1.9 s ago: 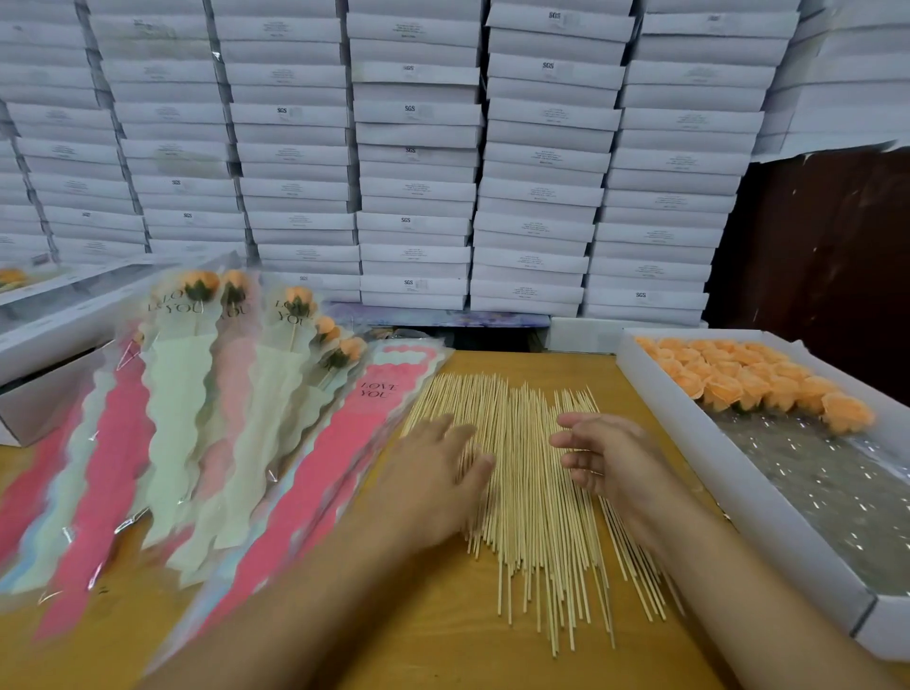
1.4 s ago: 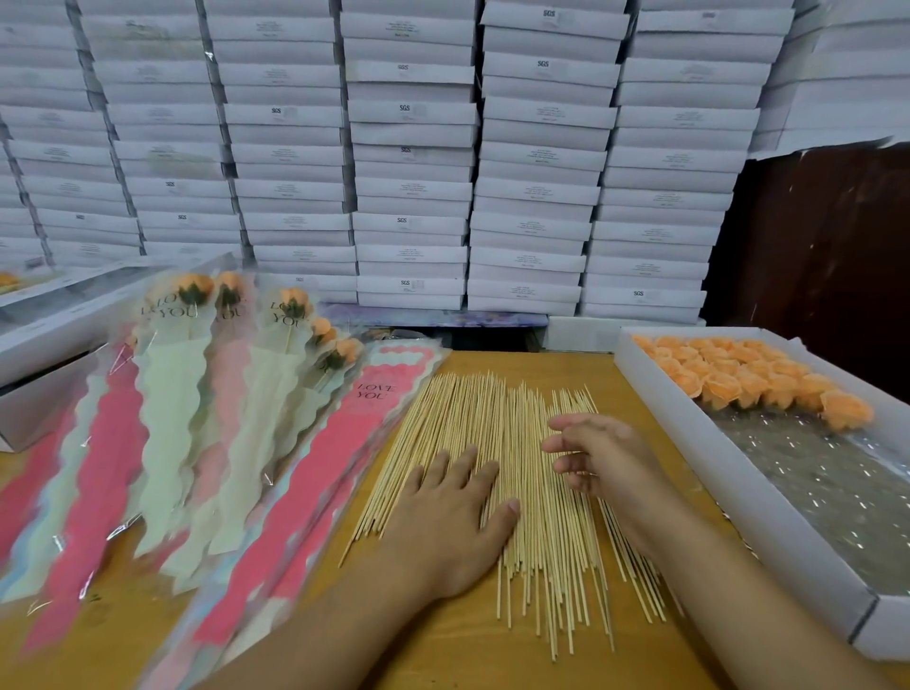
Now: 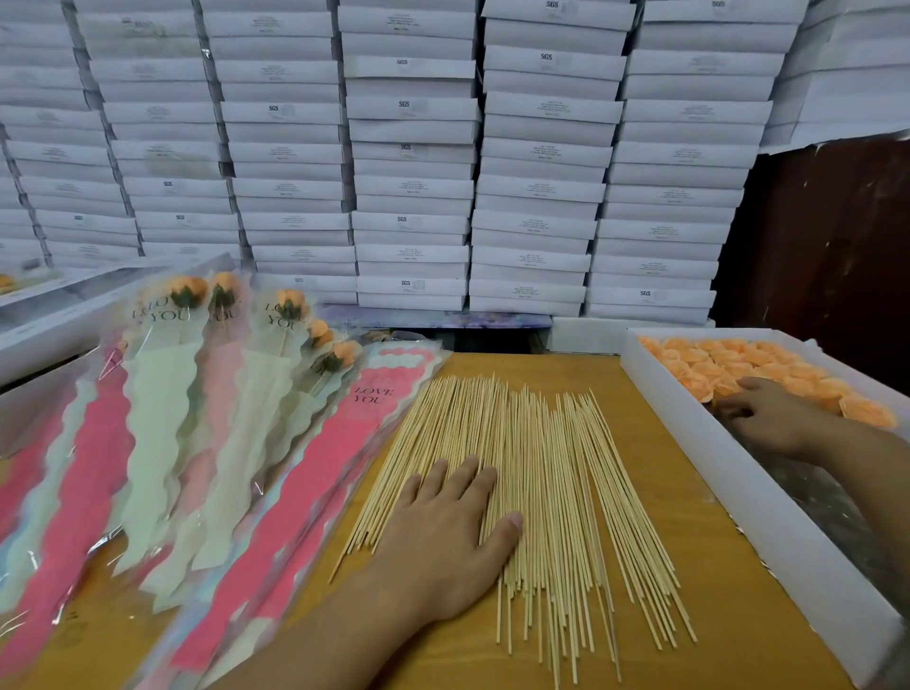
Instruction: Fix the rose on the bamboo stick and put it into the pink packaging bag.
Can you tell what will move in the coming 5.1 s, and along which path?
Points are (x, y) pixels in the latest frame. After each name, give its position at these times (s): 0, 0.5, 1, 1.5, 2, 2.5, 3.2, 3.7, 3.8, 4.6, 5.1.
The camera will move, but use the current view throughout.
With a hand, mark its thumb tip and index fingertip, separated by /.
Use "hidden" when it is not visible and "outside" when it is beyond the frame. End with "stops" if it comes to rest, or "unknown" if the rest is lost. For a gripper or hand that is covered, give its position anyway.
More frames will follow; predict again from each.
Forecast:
orange rose head: (727, 390) (728, 395) (716, 389) (729, 341) (487, 457) (444, 443) (437, 439) (397, 417) (390, 414) (342, 405) (345, 403)
thin bamboo stick: hidden hidden hidden hidden hidden hidden hidden (556, 430) (554, 427) (526, 448) (530, 449)
left hand: (516, 512)/(493, 455) (514, 511)/(491, 453) (514, 512)/(493, 454) (516, 512)/(494, 454) (502, 481)/(492, 436) (477, 456)/(460, 459) (467, 451)/(457, 458) (429, 429)/(425, 425) (419, 424)/(420, 422) (377, 402)/(384, 402) (378, 401)/(385, 400)
right hand: (729, 421)/(710, 408) (729, 401)/(725, 407) (698, 401)/(716, 378) (727, 350)/(737, 318) (477, 457)/(479, 408) (514, 453)/(523, 467) (515, 476)/(545, 498) (580, 460)/(571, 472) (593, 464)/(576, 470) (584, 459)/(578, 477) (589, 459)/(585, 476)

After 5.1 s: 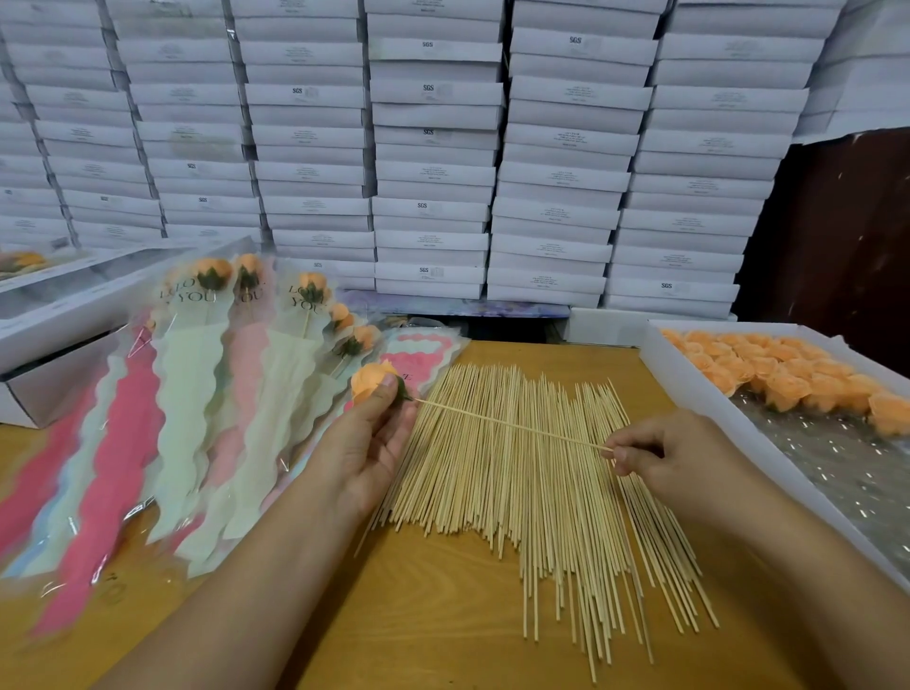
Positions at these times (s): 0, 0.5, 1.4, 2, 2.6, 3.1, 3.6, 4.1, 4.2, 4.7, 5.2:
orange rose head: (375, 383) (376, 384) (374, 386) (375, 384) (375, 388) (374, 388) (375, 387) (376, 387) (377, 385) (391, 378) (450, 293)
thin bamboo stick: (552, 435) (554, 437) (554, 433) (553, 439) (554, 441) (549, 444) (550, 445) (552, 446) (549, 455) (544, 500) (558, 464)
left hand: (402, 383)/(408, 384) (404, 385)/(407, 385) (399, 384)/(404, 383) (403, 386)/(408, 386) (402, 390)/(408, 389) (403, 391)/(408, 388) (401, 390)/(406, 387) (405, 389)/(408, 389) (405, 388)/(410, 390) (411, 381)/(420, 386) (395, 373)/(431, 385)
right hand: (611, 447)/(606, 464) (611, 448)/(606, 463) (611, 442)/(594, 438) (589, 451)/(598, 460) (590, 447)/(596, 478) (576, 456)/(582, 470) (582, 450)/(589, 480) (586, 447)/(592, 483) (578, 459)/(588, 497) (557, 521)/(558, 537) (569, 489)/(554, 492)

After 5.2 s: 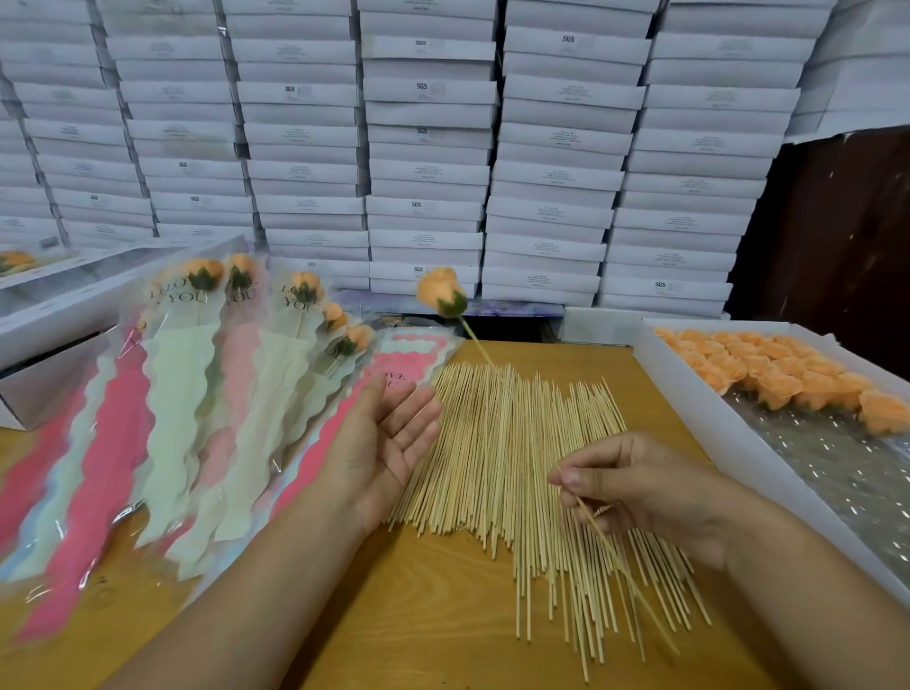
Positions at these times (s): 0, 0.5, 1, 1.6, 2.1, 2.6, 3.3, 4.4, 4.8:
orange rose head: (442, 292) (509, 261) (519, 255) (523, 253) (533, 252) (533, 250) (534, 255) (525, 255) (526, 253)
thin bamboo stick: (550, 462) (571, 437) (574, 432) (577, 431) (583, 428) (584, 426) (582, 434) (567, 433) (568, 432)
pink LOVE YOU packaging bag: (313, 461) (359, 419) (364, 432) (458, 534) (452, 546) (431, 531) (523, 631) (507, 646) (484, 645)
left hand: (388, 372)/(425, 385) (372, 439)/(350, 443) (323, 428)/(337, 437) (517, 533)/(449, 529) (491, 467)/(446, 430) (463, 452)/(425, 396) (533, 579)/(538, 535) (507, 465)/(517, 456) (523, 483)/(496, 445)
right hand: (561, 488)/(547, 491) (572, 467)/(554, 459) (574, 459)/(558, 449) (576, 456)/(560, 447) (582, 453)/(566, 447) (582, 454)/(568, 447) (576, 454)/(558, 445) (558, 457)/(542, 453) (559, 456)/(547, 454)

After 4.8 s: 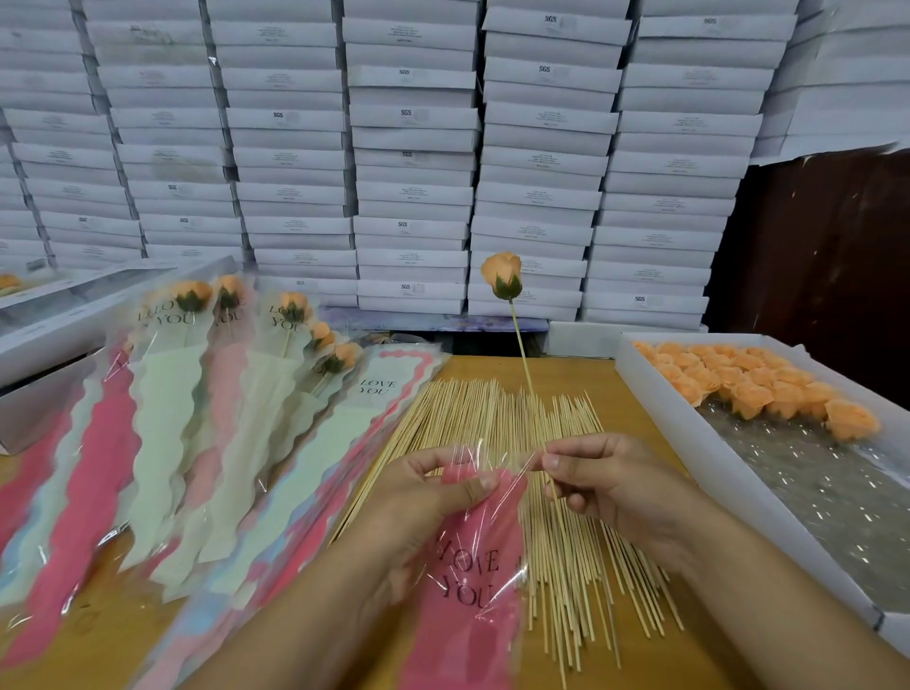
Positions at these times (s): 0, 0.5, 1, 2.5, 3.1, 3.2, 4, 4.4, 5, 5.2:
orange rose head: (502, 275) (563, 225) (580, 164) (514, 233) (530, 249) (542, 240) (532, 306) (527, 342) (515, 370) (514, 385)
thin bamboo stick: (546, 445) (570, 392) (564, 332) (509, 401) (518, 415) (522, 406) (511, 498) (501, 532) (502, 559) (498, 574)
pink LOVE YOU packaging bag: (461, 654) (452, 664) (451, 664) (488, 662) (481, 666) (479, 663) (494, 665) (490, 663) stops
left hand: (502, 497)/(479, 460) (508, 510)/(483, 460) (510, 509)/(488, 467) (509, 503)/(493, 470) (517, 527)/(495, 473) (513, 520)/(495, 469) (516, 529)/(500, 471) (509, 521)/(502, 468) stops
right hand: (538, 469)/(526, 468) (561, 402)/(554, 398) (553, 338)/(552, 338) (494, 422)/(493, 414) (511, 366)/(507, 368) (520, 353)/(517, 354) (519, 365)/(513, 380) (508, 397)/(507, 401) (505, 407)/(502, 412) (499, 429)/(500, 432)

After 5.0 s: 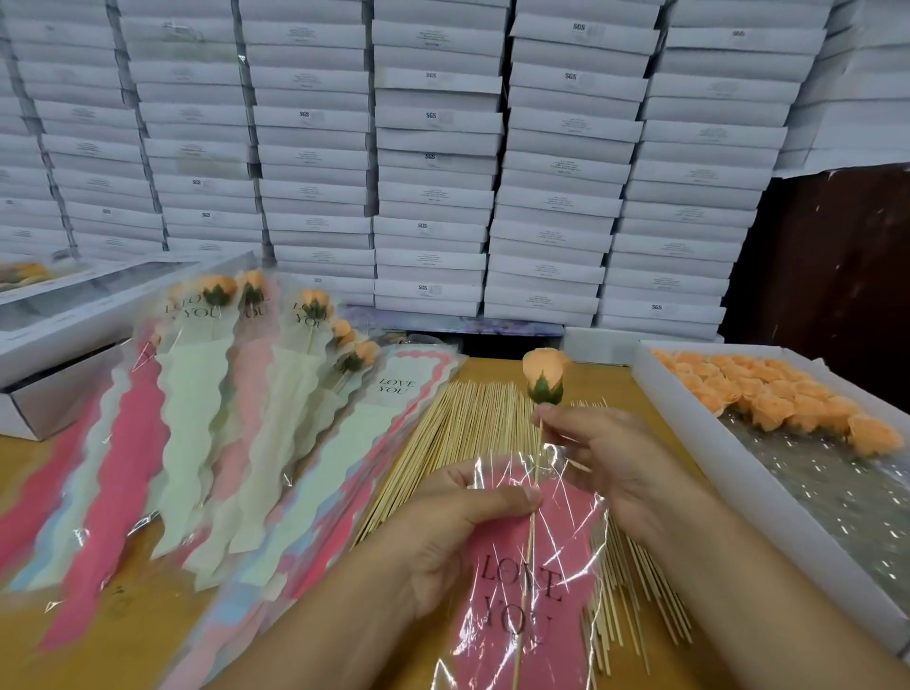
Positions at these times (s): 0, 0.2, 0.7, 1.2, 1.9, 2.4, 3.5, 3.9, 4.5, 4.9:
orange rose head: (545, 374) (544, 389) (550, 400) (518, 439) (522, 448) (521, 455) (524, 459) (512, 477) (504, 513) (488, 512)
thin bamboo stick: (529, 561) (526, 575) (528, 587) (514, 616) (507, 626) (505, 631) (498, 628) (481, 641) (465, 660) (469, 660)
pink LOVE YOU packaging bag: (519, 662) (514, 663) (513, 665) (508, 660) (501, 663) (503, 663) (492, 653) (482, 658) stops
left hand: (542, 522)/(527, 473) (542, 521)/(532, 477) (547, 531)/(522, 487) (535, 497)/(515, 468) (536, 484)/(514, 453) (532, 486)/(503, 439) (528, 476)/(502, 448) (532, 476)/(529, 483) (531, 471)/(527, 458) (515, 469)/(499, 442)
right hand: (534, 411)/(530, 416) (528, 432)/(527, 435) (552, 377)/(547, 355) (518, 425)/(512, 411) (528, 438)/(519, 426) (528, 437)/(514, 430) (524, 471)/(520, 436) (519, 466)/(508, 459) (506, 484)/(498, 481) (524, 468)/(525, 443)

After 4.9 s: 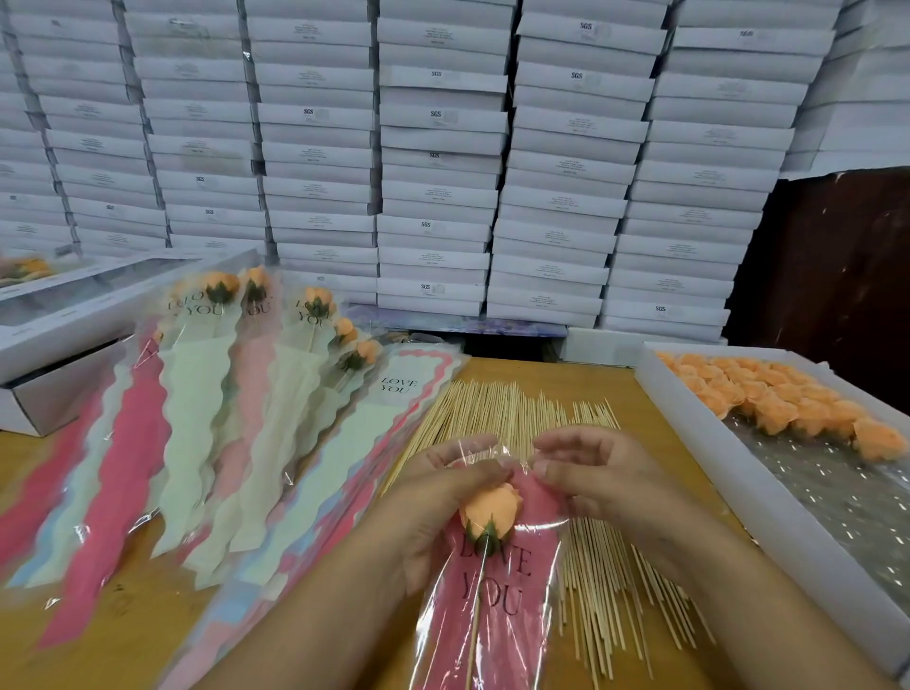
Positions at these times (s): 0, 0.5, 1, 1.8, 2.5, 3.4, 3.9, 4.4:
orange rose head: (491, 514) (518, 495) (501, 491) (534, 472) (517, 463) (510, 512) (496, 504) (588, 416)
thin bamboo stick: (471, 663) (529, 657) (519, 644) (534, 615) (514, 598) (521, 642) (494, 633) (565, 500)
pink LOVE YOU packaging bag: (481, 663) (533, 662) (525, 648) (536, 630) (513, 618) (516, 641) (491, 636) (535, 568)
left hand: (519, 471)/(502, 443) (528, 463)/(530, 482) (500, 451)/(511, 468) (524, 487)/(508, 484) (501, 450)/(507, 466) (515, 467)/(507, 489) (496, 466)/(474, 438) (551, 541)/(549, 546)
right hand: (528, 470)/(529, 444) (552, 445)/(557, 414) (509, 469)/(499, 461) (551, 435)/(536, 447) (529, 453)/(517, 460) (519, 465)/(511, 485) (492, 510)/(488, 506) (587, 418)/(572, 427)

